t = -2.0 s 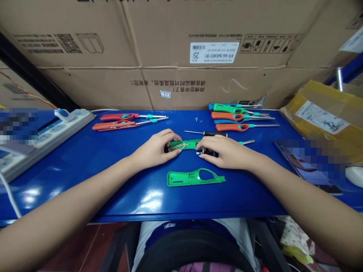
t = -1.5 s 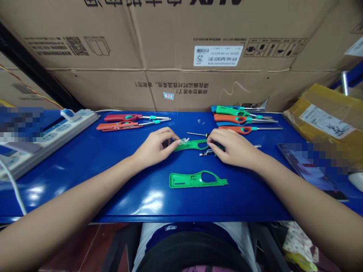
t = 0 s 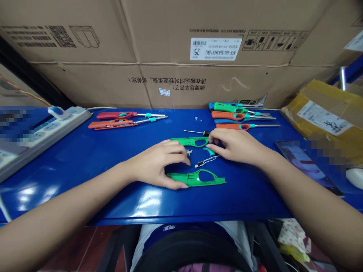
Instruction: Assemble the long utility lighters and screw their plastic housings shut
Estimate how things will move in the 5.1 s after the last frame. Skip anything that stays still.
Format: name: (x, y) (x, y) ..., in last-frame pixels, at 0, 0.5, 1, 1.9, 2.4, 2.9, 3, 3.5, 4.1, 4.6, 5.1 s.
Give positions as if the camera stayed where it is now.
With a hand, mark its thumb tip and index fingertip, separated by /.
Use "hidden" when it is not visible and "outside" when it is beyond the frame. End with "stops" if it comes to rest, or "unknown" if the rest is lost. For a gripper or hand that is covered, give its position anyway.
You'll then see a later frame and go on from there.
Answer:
green lighter housing half (second): (194, 179) (190, 170) (191, 170) (189, 164) (188, 163) (188, 163) (187, 163) (187, 161) stops
metal nozzle tube with wired igniter: (219, 155) (218, 151) (217, 163) (213, 163) (210, 163) (211, 163) (206, 161) stops
teal plastic trigger: (210, 151) (210, 151) (210, 151) (210, 151) (210, 151) (210, 151) (210, 151) (210, 151) (209, 149) (208, 151) (202, 151)
left hand: (186, 186)/(191, 168) (183, 174)/(183, 166) (186, 176)/(192, 161) (183, 172)/(186, 158) (183, 172)/(183, 159) (183, 173)/(184, 159) (183, 173)/(184, 158) (182, 169)/(184, 157) (181, 167)/(185, 156) (182, 164)/(186, 156) (191, 164)/(194, 154)
right hand: (211, 146)/(214, 145) (222, 154)/(221, 152) (216, 167)/(223, 164) (214, 168)/(217, 165) (212, 164)/(211, 165) (210, 163)/(212, 166) (212, 158)/(214, 161) (216, 151)/(214, 149) (213, 150)/(212, 148) (209, 153)/(206, 149) (201, 154)/(201, 151)

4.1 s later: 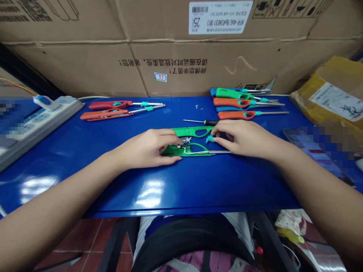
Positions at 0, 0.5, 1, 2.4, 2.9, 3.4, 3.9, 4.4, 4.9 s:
teal plastic trigger: (210, 139) (209, 141) (202, 141) (197, 147) (195, 146) (194, 147) (194, 146) (194, 145) (194, 143)
left hand: (180, 158)/(184, 147) (181, 155)/(185, 147) (191, 155)/(194, 144) (183, 146)/(186, 145) (183, 145)/(187, 145) (183, 144)/(189, 144) (184, 146)/(189, 144) (185, 143)/(190, 143) (186, 144)/(192, 141)
right hand: (214, 140)/(214, 138) (210, 143)/(207, 139) (201, 144)/(201, 141) (208, 149)/(207, 152) (205, 151)/(204, 154) (203, 151)/(203, 155) (203, 148)/(204, 152) (204, 149)/(204, 153) (204, 147)/(203, 150)

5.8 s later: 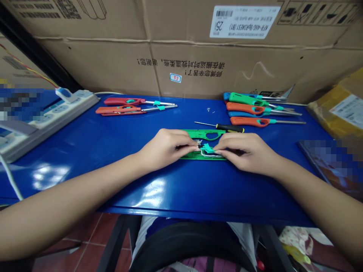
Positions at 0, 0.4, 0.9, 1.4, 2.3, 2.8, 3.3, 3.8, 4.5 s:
metal nozzle tube with wired igniter: (219, 156) (220, 156) (221, 157) (225, 158) (225, 156) (227, 154) (226, 160) (226, 160) (222, 162)
right hand: (218, 152)/(215, 155) (220, 154)/(219, 159) (220, 155)/(220, 160) (224, 154)/(222, 156) (221, 158)/(219, 154) (230, 156)/(224, 156) (228, 162)/(224, 163) (226, 162)/(225, 164) (222, 154)/(218, 153)

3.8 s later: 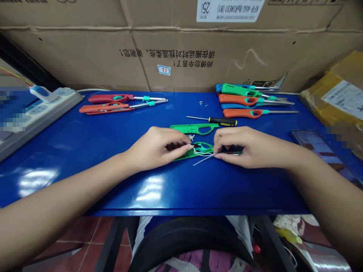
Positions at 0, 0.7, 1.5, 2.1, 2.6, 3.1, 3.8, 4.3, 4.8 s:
left hand: (192, 149)/(191, 148) (190, 152)/(191, 151) (189, 150)/(189, 150) (191, 149)/(190, 151) (191, 150)/(190, 151) (191, 153)/(190, 150) (188, 159)/(192, 150) stops
right hand: (219, 156)/(218, 158) (214, 148)/(211, 148) (219, 147)/(221, 150) (214, 147)/(213, 150) (212, 150)/(209, 152) stops

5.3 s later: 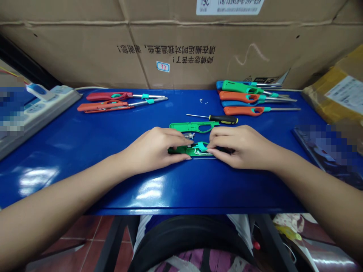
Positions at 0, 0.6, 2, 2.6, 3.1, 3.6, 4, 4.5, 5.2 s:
metal nozzle tube with wired igniter: (214, 156) (214, 156) (222, 153) (220, 149) stops
right hand: (212, 149)/(213, 153) (212, 151)/(213, 156) (225, 157)/(228, 150) (219, 150)/(214, 149) (218, 147)/(217, 153) (216, 148)/(220, 153) (218, 147)/(221, 154) (219, 147)/(219, 152) (210, 155)/(205, 149)

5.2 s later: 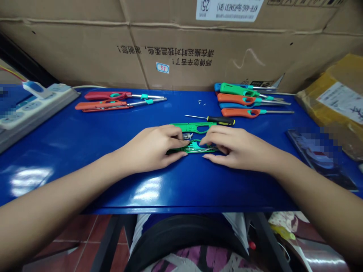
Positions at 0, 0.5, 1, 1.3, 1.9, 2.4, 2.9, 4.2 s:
left hand: (185, 153)/(189, 146) (185, 154)/(189, 146) (185, 153)/(189, 147) (185, 153)/(190, 146) (188, 152)/(191, 146) (188, 152)/(191, 151) (178, 138)/(177, 136) (185, 139)/(187, 140)
right hand: (208, 155)/(203, 150) (207, 153)/(200, 152) (209, 152)/(201, 150) (208, 152)/(202, 150) (204, 150)/(201, 151) (206, 151)/(202, 150) (206, 150)/(200, 150) (204, 147)/(204, 147)

